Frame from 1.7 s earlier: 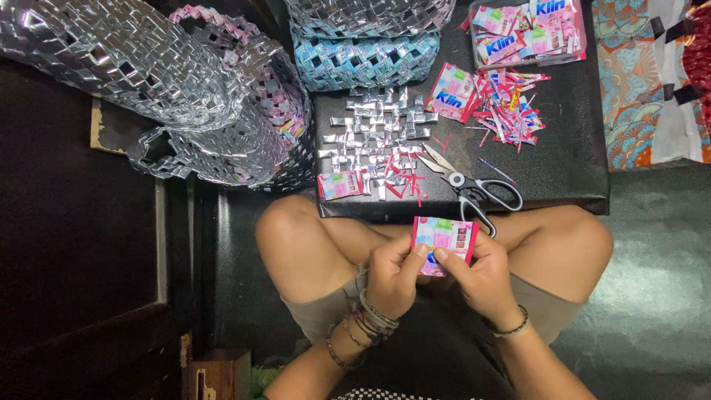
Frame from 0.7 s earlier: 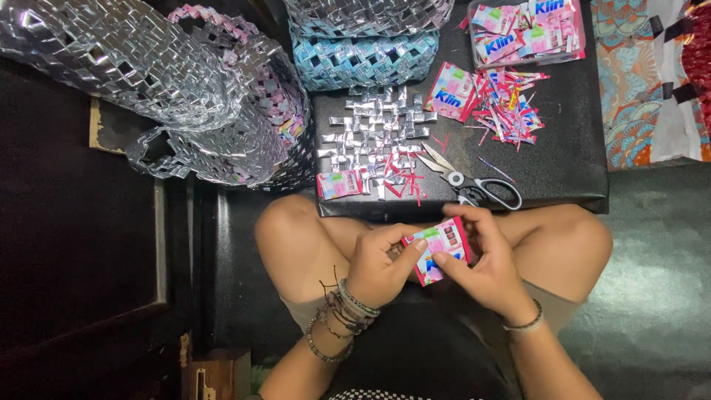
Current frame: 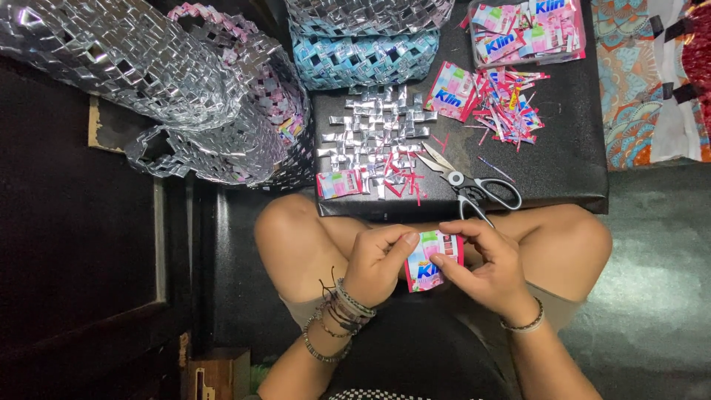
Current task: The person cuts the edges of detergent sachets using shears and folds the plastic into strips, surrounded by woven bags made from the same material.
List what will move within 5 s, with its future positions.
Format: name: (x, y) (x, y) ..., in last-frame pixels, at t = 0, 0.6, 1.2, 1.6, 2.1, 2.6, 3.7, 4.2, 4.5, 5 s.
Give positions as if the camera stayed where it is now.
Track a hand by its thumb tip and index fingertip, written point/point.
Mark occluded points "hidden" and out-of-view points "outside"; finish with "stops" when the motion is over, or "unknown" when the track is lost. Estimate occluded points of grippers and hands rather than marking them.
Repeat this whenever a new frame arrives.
pink Klin detergent sachet: (432, 259) (443, 244) (442, 250) (441, 252) (438, 249) (436, 258) (430, 258) stops
left hand: (413, 232)/(426, 246) (431, 244)/(432, 252) (425, 245)/(432, 258) (423, 243)/(426, 270) (419, 249)/(421, 263) (423, 246)/(429, 255) (426, 251)/(427, 256) (428, 250)/(420, 263) (418, 244)/(428, 252) (407, 243)/(432, 254)
right hand: (432, 260)/(443, 227) (453, 235)/(467, 211) (425, 249)/(438, 198) (428, 248)/(437, 200) (446, 249)/(441, 218) (435, 250)/(449, 263) (446, 234)/(444, 261) (425, 269)/(423, 223) (425, 265)/(427, 224) (431, 259)/(439, 235)

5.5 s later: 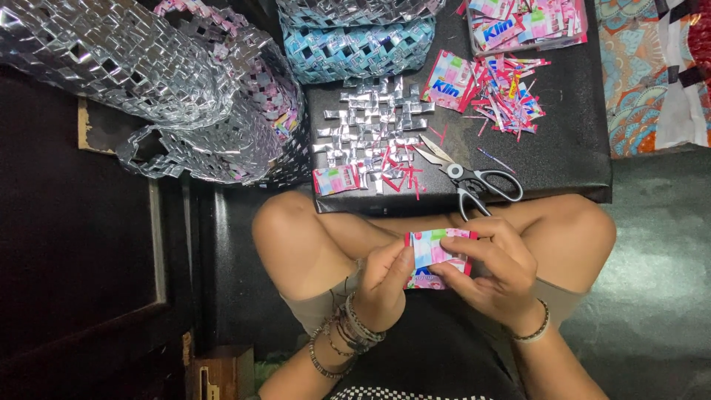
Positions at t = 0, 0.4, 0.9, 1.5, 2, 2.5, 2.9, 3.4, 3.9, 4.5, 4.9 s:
pink Klin detergent sachet: (437, 258) (437, 260) (441, 263) (440, 263) (441, 268) (433, 242) (423, 215) (406, 197) (374, 183) (389, 191) (392, 192)
shears with black and gray handles: (463, 174) (463, 174) (463, 174) (463, 174) (463, 174) (463, 174) (463, 174) (462, 180) (452, 246) (435, 252) (434, 251)
left hand: (409, 255)/(418, 270) (418, 263)/(432, 261) (418, 258)/(436, 259) (426, 258)/(425, 257) (436, 260)/(431, 250) (411, 234)/(408, 233) (399, 218)/(392, 221) (384, 206)/(377, 211) (352, 193)/(350, 201) (370, 204)/(367, 214) (374, 206)/(370, 216)
right hand: (431, 268)/(447, 241) (432, 269)/(446, 245) (471, 256)/(478, 221) (472, 249)/(472, 249) (444, 252)/(454, 257) (464, 202)/(470, 191) (477, 200)/(484, 175) (477, 214)/(486, 177) (458, 273)/(452, 234) (435, 274)/(430, 237) (435, 273)/(430, 236)

